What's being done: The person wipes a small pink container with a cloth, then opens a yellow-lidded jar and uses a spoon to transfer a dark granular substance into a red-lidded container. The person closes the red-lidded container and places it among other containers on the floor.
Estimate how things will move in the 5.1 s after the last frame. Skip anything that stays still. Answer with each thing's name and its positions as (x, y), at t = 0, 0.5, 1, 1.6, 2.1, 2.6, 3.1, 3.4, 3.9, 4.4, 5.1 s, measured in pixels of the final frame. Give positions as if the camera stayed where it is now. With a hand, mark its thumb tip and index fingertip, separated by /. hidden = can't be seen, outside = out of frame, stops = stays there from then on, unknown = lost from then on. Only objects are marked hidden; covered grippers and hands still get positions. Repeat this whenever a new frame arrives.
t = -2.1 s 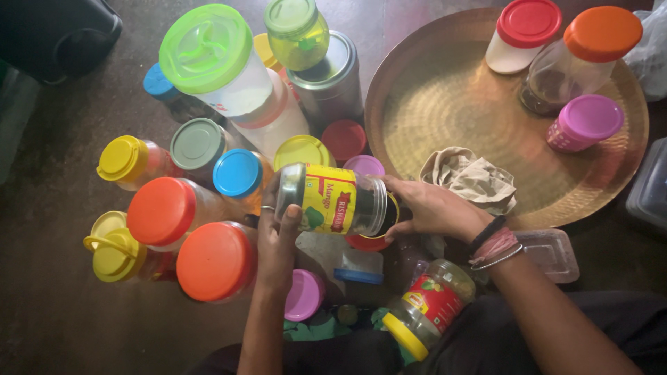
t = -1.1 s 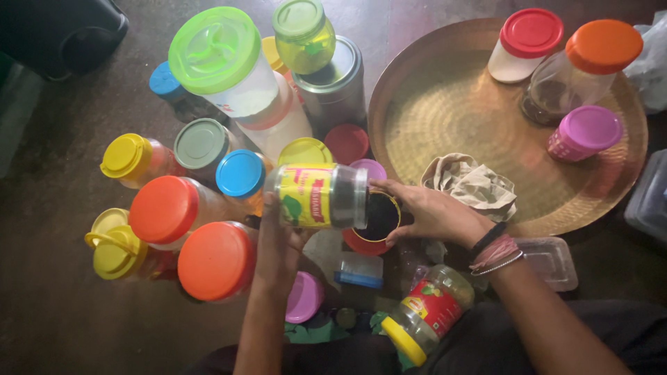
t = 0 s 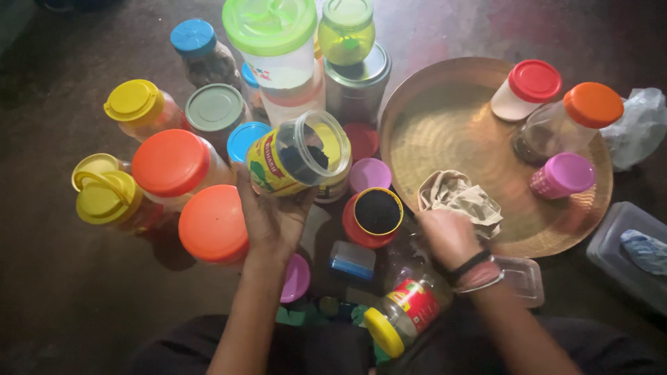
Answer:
clear jar with yellow mango label: (296, 155) (299, 154) (296, 153) (277, 159) (283, 157) (278, 158) (295, 165) (317, 173) (351, 187) (349, 187) (333, 173)
metal spoon: hidden (447, 187) (451, 179) (456, 168) (460, 132) (475, 113) (451, 132) (436, 166) (380, 181) (392, 183) (408, 172)
left hand: (234, 166)/(275, 145) (240, 164)/(281, 143) (238, 166)/(279, 147) (228, 167)/(291, 155) (233, 162)/(292, 147) (229, 154)/(284, 136) (239, 154)/(288, 138) (255, 158)/(301, 145) (291, 171)/(322, 158) (288, 166)/(319, 154) (278, 162)/(317, 147)
right hand: (422, 232)/(423, 228) (447, 173)/(439, 179) (449, 174)/(451, 174) (449, 175)/(450, 159) (461, 158)/(450, 150) (511, 133)/(487, 124) (503, 185)/(512, 167) (509, 222)/(501, 199) (411, 207)/(395, 180) (415, 192)/(411, 179) (445, 176)/(427, 173)

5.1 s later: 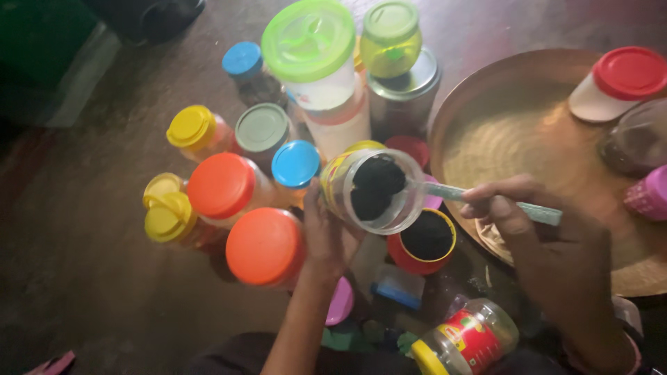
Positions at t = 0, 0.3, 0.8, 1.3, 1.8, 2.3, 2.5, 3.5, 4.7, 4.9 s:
clear jar with yellow mango label: (371, 189) (372, 188) (372, 188) (346, 181) (346, 184) (385, 197) (388, 200) (415, 187) (407, 206) (407, 204)
metal spoon: (453, 194) (455, 195) (460, 192) (410, 196) (408, 222) (421, 185) (420, 198) (478, 188) (499, 193) (502, 193)
left hand: (314, 179)/(353, 162) (311, 180)/(345, 162) (309, 178)/(345, 159) (291, 180)/(329, 159) (288, 176)/(325, 155) (321, 181)/(360, 160) (327, 185)/(362, 163) (368, 217)/(366, 158) (419, 241)/(377, 161) (423, 242)/(375, 161)
right hand: (499, 199)/(477, 195) (503, 201)/(480, 197) (516, 201)/(497, 194) (458, 237)/(440, 215) (444, 265)/(437, 241) (450, 220)/(442, 195) (442, 213)/(435, 202) (500, 199)/(497, 196) (567, 178)/(540, 191) (595, 172)/(556, 193)

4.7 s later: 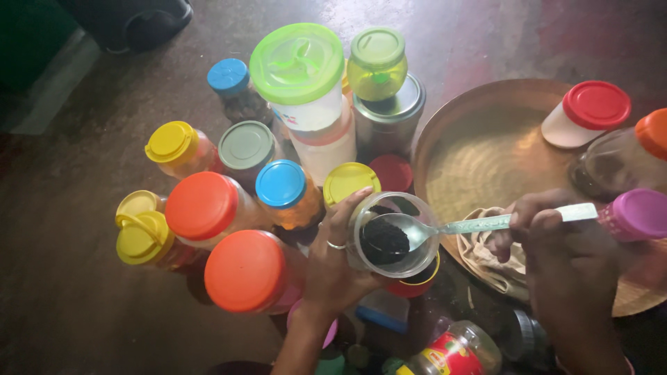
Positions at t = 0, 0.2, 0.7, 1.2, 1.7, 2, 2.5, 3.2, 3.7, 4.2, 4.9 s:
metal spoon: (479, 224) (482, 223) (484, 234) (491, 227) (502, 226) (491, 226) (493, 215) (404, 228) (411, 229) (412, 228) (418, 238)
left hand: (403, 269)/(361, 191) (407, 270)/(360, 191) (406, 273)/(362, 193) (408, 274)/(365, 192) (405, 275)/(368, 192) (409, 276)/(368, 191) (406, 272)/(364, 191) (403, 264)/(365, 198) (402, 260)/(366, 199) (396, 260)/(378, 205) (393, 253)/(373, 201)
right hand: (542, 213)/(518, 223) (568, 207)/(533, 225) (550, 215)/(525, 231) (561, 226)/(537, 234) (584, 221)/(545, 232) (567, 229)/(558, 235) (567, 249)/(573, 249) (417, 261)/(402, 234) (441, 270)/(415, 239) (435, 258)/(412, 231) (428, 237)/(421, 230)

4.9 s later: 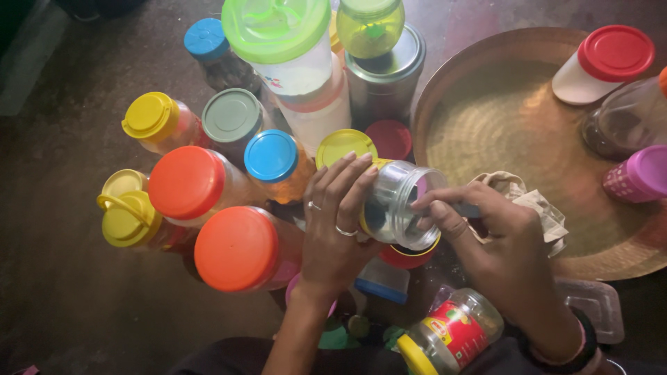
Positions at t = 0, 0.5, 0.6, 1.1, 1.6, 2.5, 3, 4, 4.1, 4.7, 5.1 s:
metal spoon: (422, 209) (460, 192) (469, 191) (470, 186) (461, 219) (432, 220) (431, 215) (434, 203) (438, 201) (438, 198) (442, 196)
left hand: (396, 226)/(372, 170) (403, 235)/(354, 156) (404, 237)/(351, 157) (405, 237)/(349, 160) (399, 230)/(349, 168) (403, 234)/(368, 174) (408, 234)/(367, 173) (407, 232)/(372, 171) stops
right hand: (434, 209)/(425, 201) (512, 183)/(491, 182) (522, 182)/(496, 182) (528, 182)/(503, 180) (510, 276)/(490, 248) (477, 266)/(447, 230) (488, 263)/(450, 223) (473, 216)/(466, 197) (470, 214)/(466, 195) (468, 214)/(462, 194) (471, 208)/(466, 192)

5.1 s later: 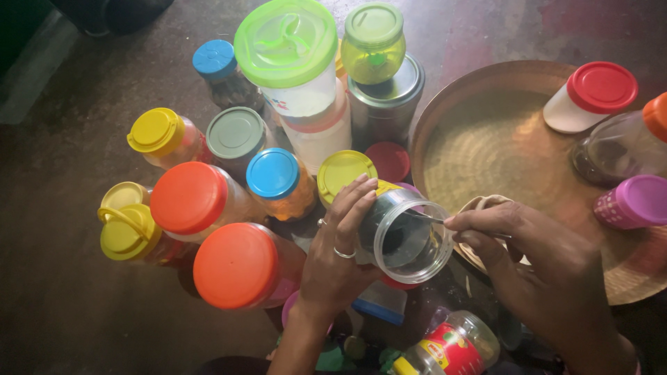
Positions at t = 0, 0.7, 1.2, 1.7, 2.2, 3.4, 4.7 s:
metal spoon: (438, 220) (436, 218) (434, 218) (438, 220) (483, 209) (451, 263) (448, 257)
left hand: (400, 257)/(372, 196) (403, 258)/(375, 196) (396, 257)/(376, 197) (400, 256)/(376, 198) (388, 254)/(367, 190) (398, 246)/(376, 214) (401, 247)/(374, 211)
right hand: (466, 232)/(461, 217) (465, 226)/(460, 212) (462, 232)/(458, 216) (463, 224)/(460, 211) (546, 212)/(538, 206) (485, 297)/(476, 274) (484, 308)/(475, 277)

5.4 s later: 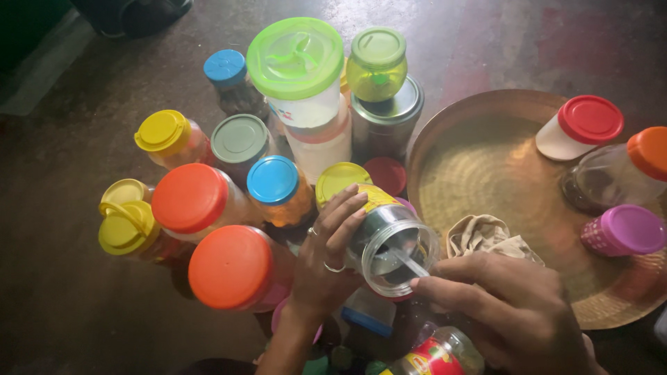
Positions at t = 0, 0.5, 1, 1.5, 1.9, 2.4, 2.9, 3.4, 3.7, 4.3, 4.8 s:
metal spoon: (411, 265) (424, 269) (428, 259) (421, 263) (428, 271) (433, 263) (427, 263) (430, 272) (458, 277) (479, 277) (442, 258)
left hand: (390, 259)/(362, 214) (390, 257)/(358, 211) (376, 255)/(361, 213) (382, 258)/(360, 213) (388, 260)/(358, 209) (390, 258)/(359, 210) (387, 256)/(361, 210) (381, 254)/(362, 210) (372, 252)/(362, 212) (375, 242)/(365, 215) (377, 243)/(361, 215)
right hand: (440, 311)/(427, 283) (451, 319)/(447, 286) (456, 310)/(453, 284) (455, 312)/(441, 284) (456, 320)/(449, 290) (465, 308)/(458, 280) (472, 309)/(447, 280) (460, 315)/(450, 288) (495, 299)/(485, 288) (552, 232)/(530, 233) (473, 269)/(471, 260)

